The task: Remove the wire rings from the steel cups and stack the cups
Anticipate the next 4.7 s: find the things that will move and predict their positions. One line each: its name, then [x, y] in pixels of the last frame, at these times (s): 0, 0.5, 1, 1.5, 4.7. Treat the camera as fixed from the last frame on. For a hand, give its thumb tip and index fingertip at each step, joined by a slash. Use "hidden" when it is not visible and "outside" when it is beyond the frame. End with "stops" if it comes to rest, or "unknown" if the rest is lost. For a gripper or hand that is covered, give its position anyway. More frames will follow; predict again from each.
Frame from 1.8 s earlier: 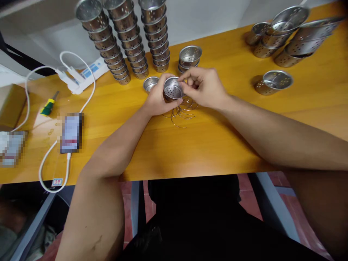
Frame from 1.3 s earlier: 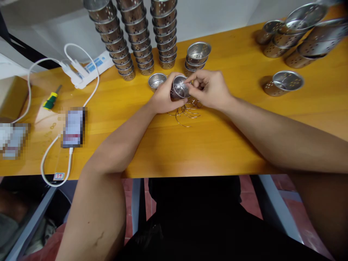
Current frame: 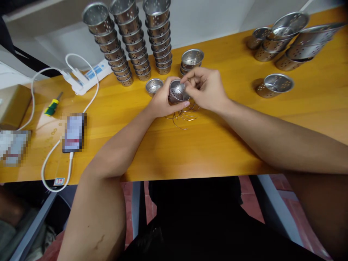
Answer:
perforated steel cup: [178, 92] [175, 90] [176, 90] [172, 85] hidden
left hand: [185, 108]/[182, 82] [181, 100]/[180, 85] [183, 102]/[180, 83] [182, 95]/[176, 70] unknown
right hand: [174, 86]/[181, 85] [180, 96]/[186, 91] [180, 94]/[187, 90] [175, 92]/[179, 83] unknown

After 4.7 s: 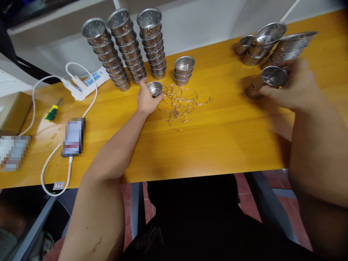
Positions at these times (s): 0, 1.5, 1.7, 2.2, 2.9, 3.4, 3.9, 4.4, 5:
perforated steel cup: hidden [158, 91] [158, 91] [158, 91] [159, 92] [161, 90] [168, 96] [171, 99] [173, 100]
thin curved wire ring: hidden hidden hidden hidden [193, 93] [198, 74] [183, 83] [184, 80] [182, 86]

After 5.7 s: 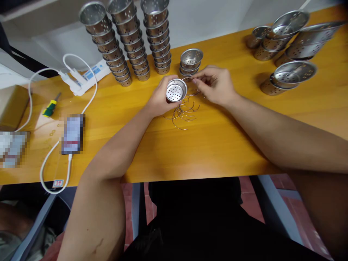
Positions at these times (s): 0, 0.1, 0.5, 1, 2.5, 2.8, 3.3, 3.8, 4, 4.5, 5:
thin curved wire ring: [188, 78] [188, 79] [189, 80] [191, 75] [186, 85] [189, 82] [187, 82] [184, 86] [183, 87] [183, 92] [180, 96]
left hand: [180, 102]/[176, 77] [180, 101]/[175, 76] [181, 104]/[177, 78] [179, 100]/[172, 71] [181, 98]/[172, 75] [180, 96]/[173, 69] [182, 102]/[178, 75] [183, 107]/[178, 77] [182, 106]/[178, 77] [181, 106]/[183, 83] [182, 106]/[181, 82]
right hand: [191, 81]/[190, 82] [189, 82]/[190, 83] [188, 83]/[189, 83] [189, 75]/[192, 76] [181, 85]/[183, 88] [180, 84]/[184, 86] [176, 85]/[182, 87] [175, 88]/[182, 88] [173, 87]/[181, 88] [185, 95]/[189, 91] [181, 102]/[184, 95]

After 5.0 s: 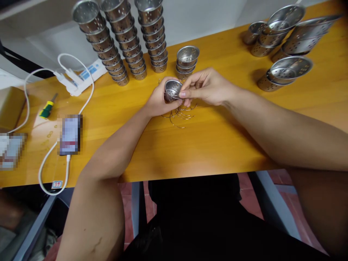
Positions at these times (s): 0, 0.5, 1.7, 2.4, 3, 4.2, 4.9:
thin curved wire ring: [176, 94] [179, 93] [176, 94] [176, 94] [181, 88] hidden hidden
right hand: [177, 101]/[181, 93] [180, 93]/[183, 93] [178, 102]/[184, 92] [179, 101]/[183, 91] [183, 99]/[184, 79] [183, 101]/[177, 101] [180, 109]/[181, 96]

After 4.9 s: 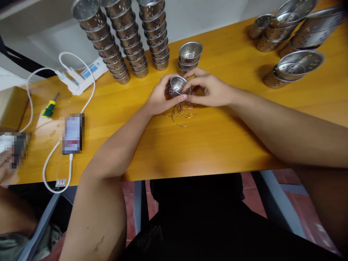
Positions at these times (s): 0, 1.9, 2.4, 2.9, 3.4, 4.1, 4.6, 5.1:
perforated steel cup: [177, 86] hidden [302, 55] [305, 53] [310, 51] stops
perforated steel cup: [191, 51] [191, 51] [191, 51] [191, 51] [191, 51] [192, 45] [173, 71] [177, 54]
perforated steel cup: [189, 62] [189, 62] [189, 62] [189, 62] [189, 62] [186, 58] [167, 80] hidden
perforated steel cup: [186, 68] [186, 68] [186, 68] [186, 68] [186, 68] [183, 67] [164, 87] hidden
left hand: [182, 100]/[180, 77] [170, 87]/[163, 72] [170, 86]/[165, 74] [169, 87]/[165, 75] [169, 87]/[165, 75] [174, 88]/[164, 66] [178, 90]/[169, 76] unknown

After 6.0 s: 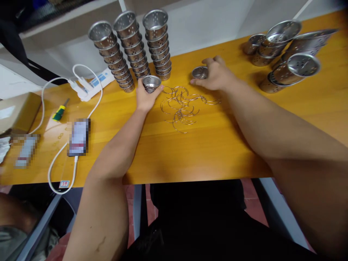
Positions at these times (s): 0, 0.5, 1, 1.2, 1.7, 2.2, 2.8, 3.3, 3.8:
perforated steel cup: hidden [152, 84] [152, 83] [153, 80] [176, 93] [174, 93] [175, 96] [174, 93] [171, 89]
thin curved wire ring: hidden [179, 92] [178, 88] [183, 86] [185, 80] [184, 75] [181, 85] [185, 80] [183, 70]
right hand: [192, 83]/[200, 64] [180, 99]/[180, 97] [185, 94]/[183, 97] [192, 85]/[188, 88] [189, 76]/[191, 78] [186, 72]/[193, 72] [187, 85]/[183, 87] [187, 85]/[184, 82] [179, 78]/[184, 75]

